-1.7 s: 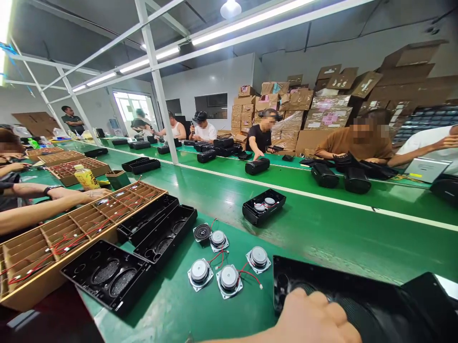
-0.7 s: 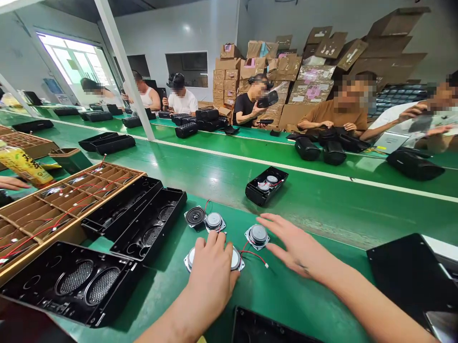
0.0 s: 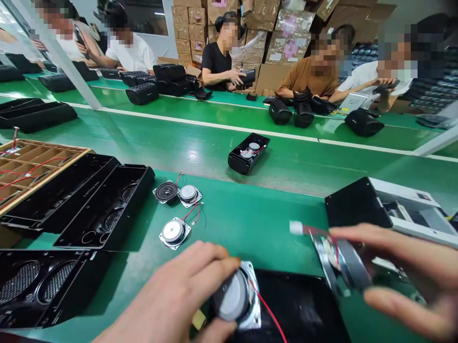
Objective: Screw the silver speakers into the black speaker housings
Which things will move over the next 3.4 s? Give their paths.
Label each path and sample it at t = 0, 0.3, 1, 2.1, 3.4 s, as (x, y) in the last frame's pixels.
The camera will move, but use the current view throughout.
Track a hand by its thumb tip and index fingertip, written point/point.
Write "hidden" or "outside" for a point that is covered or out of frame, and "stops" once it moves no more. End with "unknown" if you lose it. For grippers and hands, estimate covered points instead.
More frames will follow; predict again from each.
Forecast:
silver speaker with red wire: (235, 295) (251, 312) (248, 296) (250, 298) (250, 299)
silver speaker with red wire: (343, 264) (307, 318) (296, 304) (291, 303) (290, 303)
left hand: (234, 310)/(245, 272) (251, 326)/(263, 303) (239, 314)/(257, 301) (245, 311)/(257, 304) (248, 311)/(260, 304)
right hand: (352, 274)/(332, 233) (319, 332)/(309, 296) (303, 320)/(292, 290) (301, 318)/(289, 292) (299, 319)/(287, 295)

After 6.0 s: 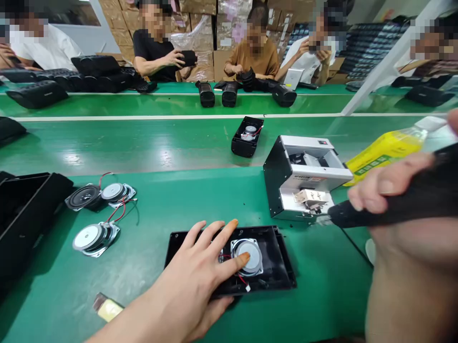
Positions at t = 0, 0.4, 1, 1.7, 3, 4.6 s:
black electric screwdriver: hidden hidden (328, 165) (329, 165) (317, 185) hidden
left hand: (227, 294)/(249, 260) (231, 295)/(250, 258) (223, 281)/(249, 254) (231, 288)/(249, 256) (227, 285)/(250, 252) (212, 309)/(241, 257)

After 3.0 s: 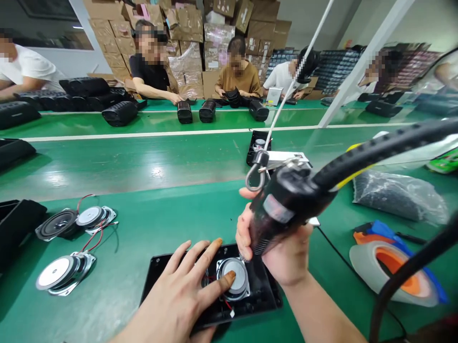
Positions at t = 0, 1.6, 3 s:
black speaker housing: (211, 290) (223, 287) (221, 287)
left hand: (214, 315)/(237, 274) outside/(227, 282) outside/(226, 280)

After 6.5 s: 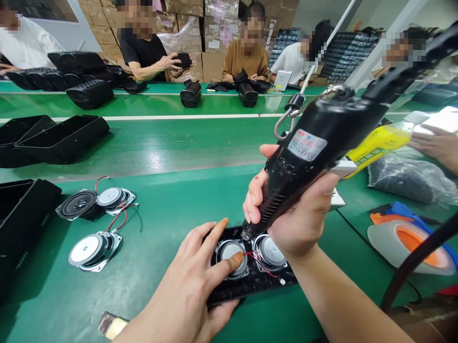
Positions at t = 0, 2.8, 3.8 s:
black electric screwdriver: (304, 162) hidden (222, 178)
left hand: (225, 290)/(243, 261) (217, 311)/(235, 269) (222, 314)/(236, 263)

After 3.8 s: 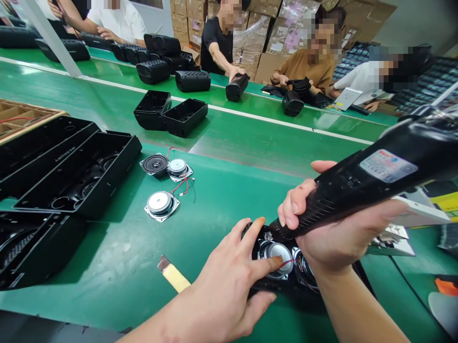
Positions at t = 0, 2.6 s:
black speaker housing: (297, 269) (278, 253)
black speaker housing: (186, 116) (261, 176)
left hand: (264, 298)/(286, 261) (229, 190)/(231, 188)

